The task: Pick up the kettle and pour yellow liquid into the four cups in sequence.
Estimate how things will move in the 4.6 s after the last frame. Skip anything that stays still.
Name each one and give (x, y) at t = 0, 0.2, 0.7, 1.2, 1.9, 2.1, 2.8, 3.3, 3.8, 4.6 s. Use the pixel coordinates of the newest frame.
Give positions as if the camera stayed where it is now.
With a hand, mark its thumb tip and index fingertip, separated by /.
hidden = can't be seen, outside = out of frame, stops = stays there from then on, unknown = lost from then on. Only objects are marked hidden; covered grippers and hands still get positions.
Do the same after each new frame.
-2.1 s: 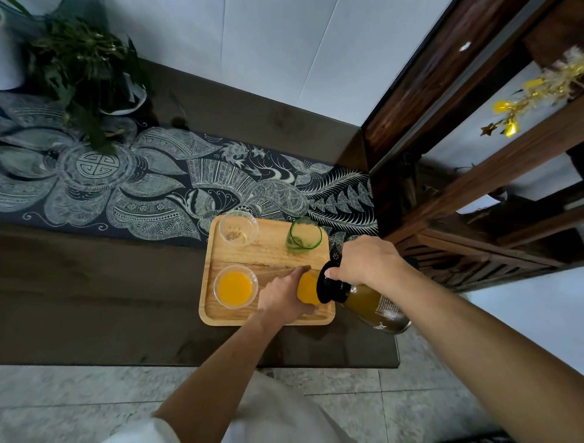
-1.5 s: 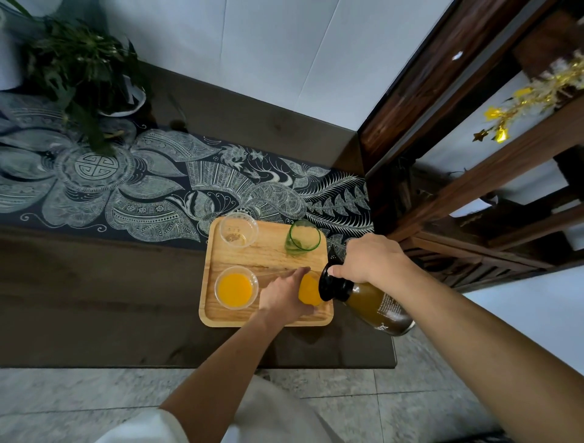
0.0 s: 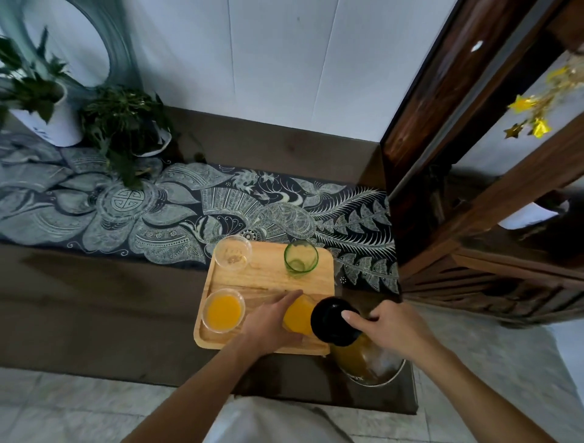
glass kettle with black lid and handle: (358, 343) (374, 333) (382, 287) (355, 261) (345, 254) (343, 253) (342, 251) stops
left hand: (303, 339)/(302, 287) (310, 338)/(302, 284) (310, 283)/(292, 265) (314, 273)/(286, 233) (308, 272)/(291, 235) stops
right hand: (342, 314)/(388, 333) (364, 302)/(409, 324) (368, 265)/(411, 277) (333, 240)/(372, 245) (315, 236)/(343, 232) (312, 236)/(341, 232) (306, 233)/(328, 224) (303, 233)/(322, 221) stops

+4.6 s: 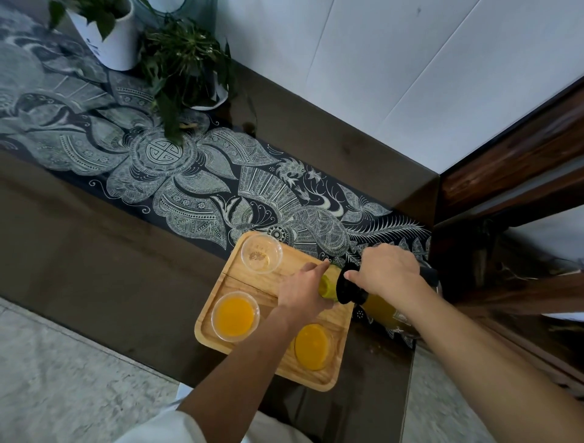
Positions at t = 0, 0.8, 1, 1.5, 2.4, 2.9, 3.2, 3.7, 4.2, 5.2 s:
glass kettle with black lid and handle: (384, 298) (384, 297) (383, 295) (379, 295) (381, 295) (384, 294) (384, 292) (387, 289) (389, 289) (393, 288)
right hand: (346, 268)/(369, 260) (345, 267)/(366, 259) (344, 266)/(366, 257) (341, 264)/(367, 257) (342, 264)/(367, 255) (343, 262)/(372, 255) (345, 263)/(375, 262) (345, 258)/(375, 254) (344, 255)/(374, 245) (345, 257)/(369, 245)

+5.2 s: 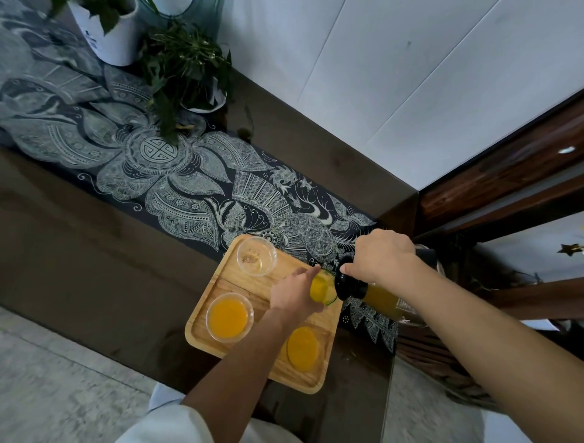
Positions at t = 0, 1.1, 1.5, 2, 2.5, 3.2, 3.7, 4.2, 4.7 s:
glass kettle with black lid and handle: (384, 291) (397, 321) (402, 270) (312, 230) (292, 220) (292, 220) (291, 211) (295, 215) (301, 234)
left hand: (322, 305)/(319, 259) (330, 318)/(318, 256) (286, 276)/(266, 233) (263, 279)/(248, 228) (261, 275)/(252, 228) stops
right hand: (340, 261)/(363, 251) (397, 286)/(421, 322) (405, 246)/(423, 272) (281, 226)/(317, 218) (260, 233)/(280, 218) (255, 235)/(263, 226) (249, 227)/(257, 216) (248, 228)/(264, 209) (263, 236)/(291, 218)

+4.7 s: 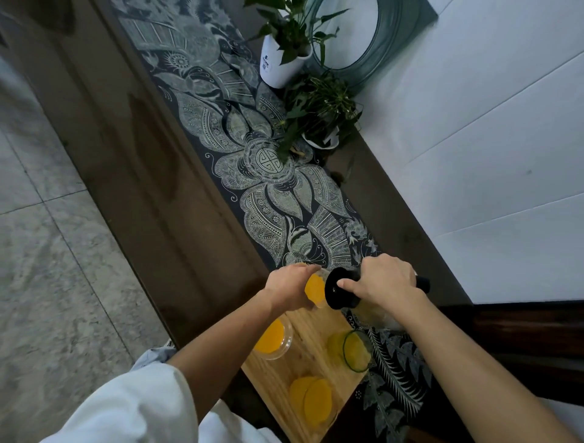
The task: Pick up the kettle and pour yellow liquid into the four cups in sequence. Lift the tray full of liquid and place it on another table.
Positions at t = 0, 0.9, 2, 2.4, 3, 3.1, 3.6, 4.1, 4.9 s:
glass kettle with black lid and handle: (372, 294) (374, 284) (391, 281) (368, 220) (256, 233) (252, 235) (250, 233) (251, 242) (251, 242)
left hand: (315, 308)/(320, 262) (318, 311)/(324, 266) (307, 238)/(291, 226) (316, 219)/(314, 210) (232, 202)/(244, 212) (229, 203)/(240, 212) (222, 192)/(231, 201) (284, 238)/(290, 244) (274, 298)/(272, 291)
right hand: (338, 277)/(367, 274) (336, 274)/(342, 270) (421, 260)/(424, 299) (389, 234)/(370, 244) (229, 232)/(224, 232) (224, 233)/(221, 231) (224, 230)/(210, 249) (438, 429)/(420, 426) (342, 396)/(344, 399)

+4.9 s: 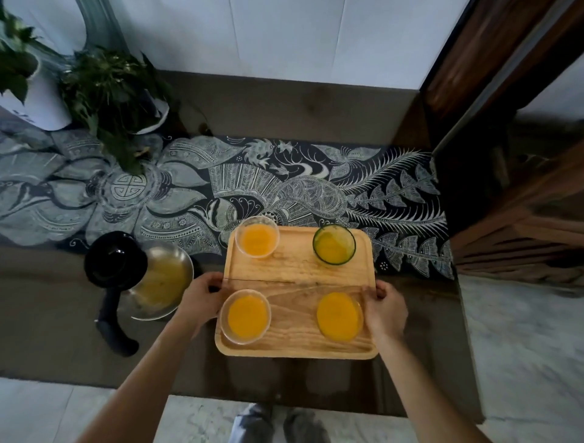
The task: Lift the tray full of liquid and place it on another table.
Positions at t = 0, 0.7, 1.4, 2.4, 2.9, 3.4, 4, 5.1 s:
wooden tray with four cups: (297, 290) (297, 294) (329, 290) outside hidden hidden hidden hidden
left hand: (234, 283)/(230, 279) (231, 290)/(227, 281) (253, 277)/(251, 264) outside outside unknown
right hand: (366, 285)/(373, 283) (370, 291)/(374, 287) (416, 296)/(422, 291) outside unknown

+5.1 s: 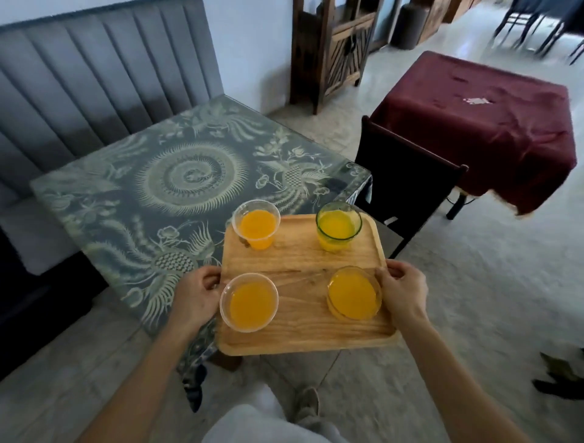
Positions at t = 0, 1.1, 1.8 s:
wooden tray with four cups: (305, 282) (253, 215) (246, 211)
left hand: (236, 284)/(227, 270) (210, 241)/(204, 237) (208, 237)/(199, 238)
right hand: (382, 266)/(382, 261) (287, 188)/(286, 185) (274, 184)/(275, 183)

